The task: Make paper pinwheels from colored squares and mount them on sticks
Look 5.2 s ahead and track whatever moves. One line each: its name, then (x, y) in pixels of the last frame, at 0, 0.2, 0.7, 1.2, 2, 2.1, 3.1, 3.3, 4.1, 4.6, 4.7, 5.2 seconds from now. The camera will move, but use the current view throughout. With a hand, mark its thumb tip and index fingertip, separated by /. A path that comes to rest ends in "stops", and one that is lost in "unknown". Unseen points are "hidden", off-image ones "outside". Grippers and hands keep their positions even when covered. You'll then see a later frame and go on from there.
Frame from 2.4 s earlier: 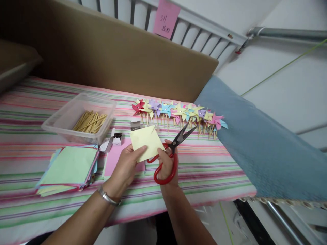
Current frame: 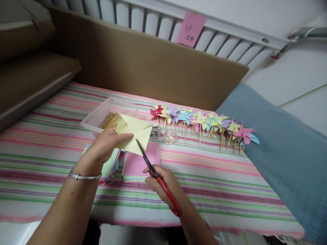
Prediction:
yellow paper square: (133, 133) (134, 133) (133, 133) (126, 128) (150, 166) (151, 166) (159, 144) (146, 135) (132, 130) (135, 131) stops
red-handled scissors: (156, 176) (156, 176) (155, 176) (156, 178) (174, 162) (173, 162) (179, 160) (180, 160) (157, 174) stops
left hand: (136, 135)/(136, 132) (136, 136)/(136, 132) (135, 135)/(137, 129) (129, 130)/(129, 126) (149, 163)/(151, 166) (153, 164)/(153, 167) (160, 143)/(158, 141) (148, 135)/(146, 132) (133, 130)/(131, 128) (135, 131)/(135, 130) stops
right hand: (145, 179)/(143, 174) (145, 179)/(144, 174) (144, 179)/(143, 174) (146, 178)/(144, 174) (163, 165)/(164, 153) (162, 167)/(163, 155) (169, 157)/(171, 151) (169, 158)/(170, 151) (147, 176)/(144, 171) stops

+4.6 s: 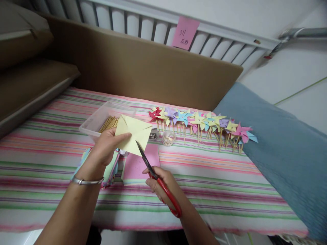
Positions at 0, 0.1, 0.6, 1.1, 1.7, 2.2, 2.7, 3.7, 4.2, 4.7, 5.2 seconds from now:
yellow paper square: (133, 134) (133, 135) (133, 135) (133, 135) (123, 130) (150, 165) (164, 153) (129, 134) (129, 138) stops
red-handled scissors: (156, 177) (156, 177) (156, 177) (155, 177) (159, 173) (176, 162) (189, 160) (158, 175) (156, 180) stops
left hand: (133, 134)/(132, 132) (133, 135)/(132, 133) (133, 134)/(133, 133) (133, 135)/(132, 133) (124, 130)/(123, 126) (151, 162)/(151, 163) (163, 149)/(163, 148) (132, 136)/(132, 133) (131, 139)/(132, 134) stops
right hand: (145, 180)/(143, 174) (145, 179)/(143, 174) (145, 180)/(143, 175) (144, 179)/(143, 176) (151, 176)/(148, 164) (163, 165)/(166, 154) (176, 158)/(179, 150) (148, 178)/(145, 170) (145, 186)/(143, 178) stops

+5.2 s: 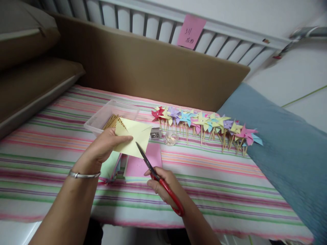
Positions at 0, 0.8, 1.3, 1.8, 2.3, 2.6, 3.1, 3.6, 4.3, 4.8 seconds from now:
yellow paper square: (133, 137) (133, 137) (132, 136) (127, 130) (133, 133) (133, 127) (150, 134) (153, 139) (152, 140) (154, 141)
red-handled scissors: (157, 178) (157, 178) (158, 180) (170, 185) (219, 182) stops
left hand: (135, 138)/(136, 133) (135, 138)/(136, 134) (134, 136)/(134, 132) (130, 132)/(130, 124) (133, 135)/(134, 126) (132, 129)/(133, 122) (149, 135)/(149, 131) (154, 139)/(153, 135) (153, 140)/(151, 134) (157, 142)/(155, 139)
right hand: (146, 182)/(145, 176) (145, 182)/(145, 177) (146, 183)/(145, 177) (166, 187)/(161, 172) (216, 181)/(216, 175) (165, 150)/(162, 147) (157, 153)/(154, 149) (155, 152)/(153, 148) (155, 156)/(150, 148) (154, 153)/(153, 152)

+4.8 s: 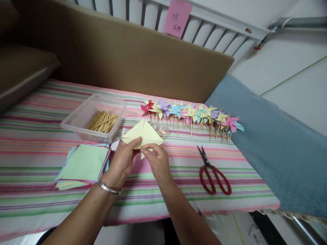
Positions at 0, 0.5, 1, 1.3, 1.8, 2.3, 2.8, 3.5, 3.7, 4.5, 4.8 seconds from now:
yellow paper square: (142, 137) (146, 139) (148, 141) (145, 141) (150, 152) (149, 151) (150, 146) (136, 138) (136, 138) (142, 140) (144, 141)
left hand: (144, 137)/(143, 135) (149, 140)/(147, 139) (149, 141)/(148, 142) (147, 140)/(146, 134) (153, 151)/(152, 147) (152, 151)/(152, 147) (150, 146)/(147, 145) (135, 139)/(132, 139) (135, 139)/(133, 139) (143, 142)/(140, 142) (146, 144)/(144, 143)
right hand: (142, 149)/(142, 148) (147, 145)/(148, 145) (148, 145)/(149, 146) (150, 144)/(153, 140) (152, 150)/(149, 147) (151, 150)/(152, 139) (152, 146)/(155, 136) (148, 149)/(141, 144) (147, 149)/(140, 145) (147, 149)/(146, 150) (149, 147)/(150, 150)

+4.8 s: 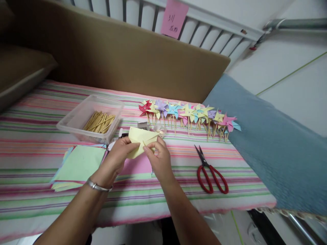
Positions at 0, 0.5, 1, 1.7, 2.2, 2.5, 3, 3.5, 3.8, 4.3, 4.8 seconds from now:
yellow paper square: (141, 141) (142, 143) (142, 143) (146, 155) (149, 159) (148, 158) (149, 146) (146, 146) (138, 142) (134, 140) (135, 141)
left hand: (142, 144)/(141, 143) (144, 145)/(143, 144) (146, 146)/(144, 143) (147, 157)/(148, 159) (146, 160)/(146, 160) (145, 158)/(146, 156) (146, 146)/(138, 132) (148, 145)/(146, 142) (139, 140)/(137, 139) (134, 138)/(132, 137) (137, 140)/(135, 138)
right hand: (145, 147)/(146, 150) (144, 146)/(147, 151) (145, 147)/(147, 152) (150, 156)/(146, 140) (150, 158)/(145, 145) (150, 158)/(144, 146) (151, 147)/(152, 136) (149, 146)/(150, 137) (153, 144)/(154, 134) (145, 151)/(140, 148) (143, 152)/(139, 153)

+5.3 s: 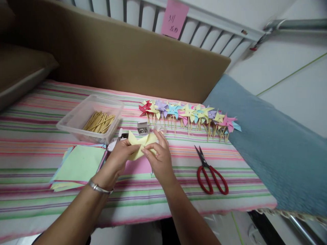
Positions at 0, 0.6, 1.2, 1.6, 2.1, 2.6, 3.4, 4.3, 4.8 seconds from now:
yellow paper square: (142, 145) (142, 145) (142, 147) (141, 146) (146, 155) (146, 157) (147, 147) (137, 144) (135, 143)
left hand: (146, 145)/(143, 145) (146, 146)/(144, 145) (148, 147)/(145, 144) (145, 146)/(143, 145) (146, 158)/(147, 158) (145, 158)/(147, 154) (149, 146)/(144, 138) (141, 142)/(139, 140) (139, 142)/(137, 139)
right hand: (144, 148)/(144, 151) (145, 148)/(146, 152) (148, 148)/(148, 151) (147, 148)/(147, 150) (148, 155)/(144, 141) (150, 157)/(143, 146) (150, 147)/(152, 138) (146, 148)/(148, 136) (148, 152)/(138, 147)

